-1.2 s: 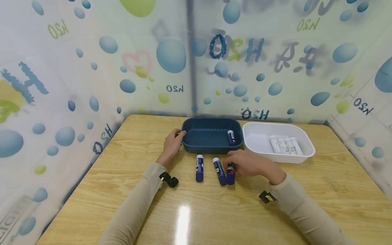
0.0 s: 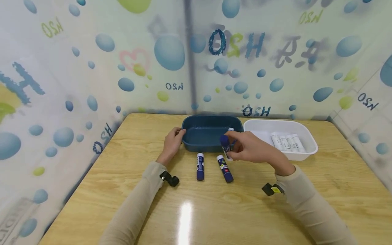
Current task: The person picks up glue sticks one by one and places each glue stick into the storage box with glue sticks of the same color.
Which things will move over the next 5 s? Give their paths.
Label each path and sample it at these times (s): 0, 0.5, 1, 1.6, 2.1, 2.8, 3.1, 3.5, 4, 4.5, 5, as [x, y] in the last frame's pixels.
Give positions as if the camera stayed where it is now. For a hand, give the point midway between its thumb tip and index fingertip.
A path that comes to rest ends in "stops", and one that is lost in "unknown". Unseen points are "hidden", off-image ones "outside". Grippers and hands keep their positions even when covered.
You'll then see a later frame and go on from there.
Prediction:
blue glue stick: [227, 147] [222, 132] [222, 125] [222, 131] [220, 133] [217, 134] [219, 134] [221, 133] [222, 134] [223, 133] hidden
right hand: [221, 147] [215, 125] [215, 119] [214, 126] [213, 131] [212, 134] [213, 134] [215, 134] [218, 133] stops

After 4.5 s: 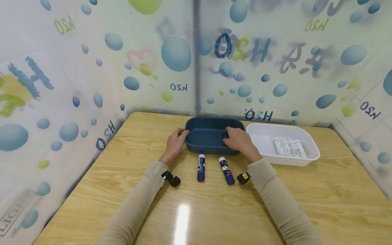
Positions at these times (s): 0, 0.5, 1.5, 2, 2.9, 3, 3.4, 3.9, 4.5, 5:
right hand: [222, 135] [221, 135] [204, 149] [201, 151] [199, 159] [198, 160] [199, 165] stops

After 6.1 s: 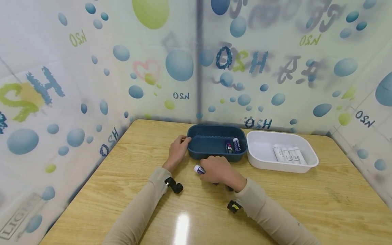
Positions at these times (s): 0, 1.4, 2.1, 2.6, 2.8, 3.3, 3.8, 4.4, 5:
blue glue stick: [205, 174] [219, 140] [220, 141] [217, 142] [219, 141] [224, 139] [227, 138] [226, 142] [227, 143]
right hand: [200, 174] [213, 138] [214, 138] [212, 141] [213, 140] [218, 130] [221, 130] [220, 137] [220, 140]

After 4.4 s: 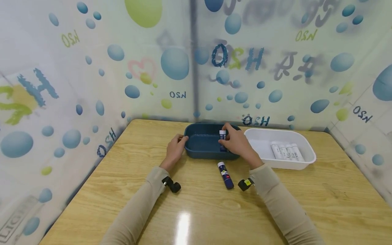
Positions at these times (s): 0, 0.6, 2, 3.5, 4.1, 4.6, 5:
right hand: [217, 136] [217, 139] [217, 138] [218, 170] [213, 173] stops

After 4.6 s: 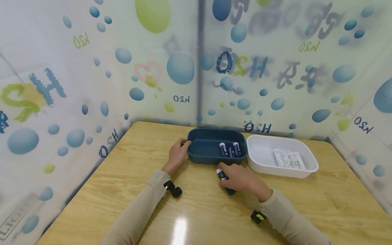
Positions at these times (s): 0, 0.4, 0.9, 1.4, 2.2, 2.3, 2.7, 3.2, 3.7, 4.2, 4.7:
blue glue stick: [225, 182] [226, 181] [226, 180] [226, 180] [225, 178] [226, 178] [227, 176] [229, 172] [231, 169] [230, 162] [229, 147]
right hand: [216, 177] [217, 176] [216, 176] [216, 175] [216, 173] [216, 173] [216, 171] [218, 167] [220, 163] [219, 155] [220, 141]

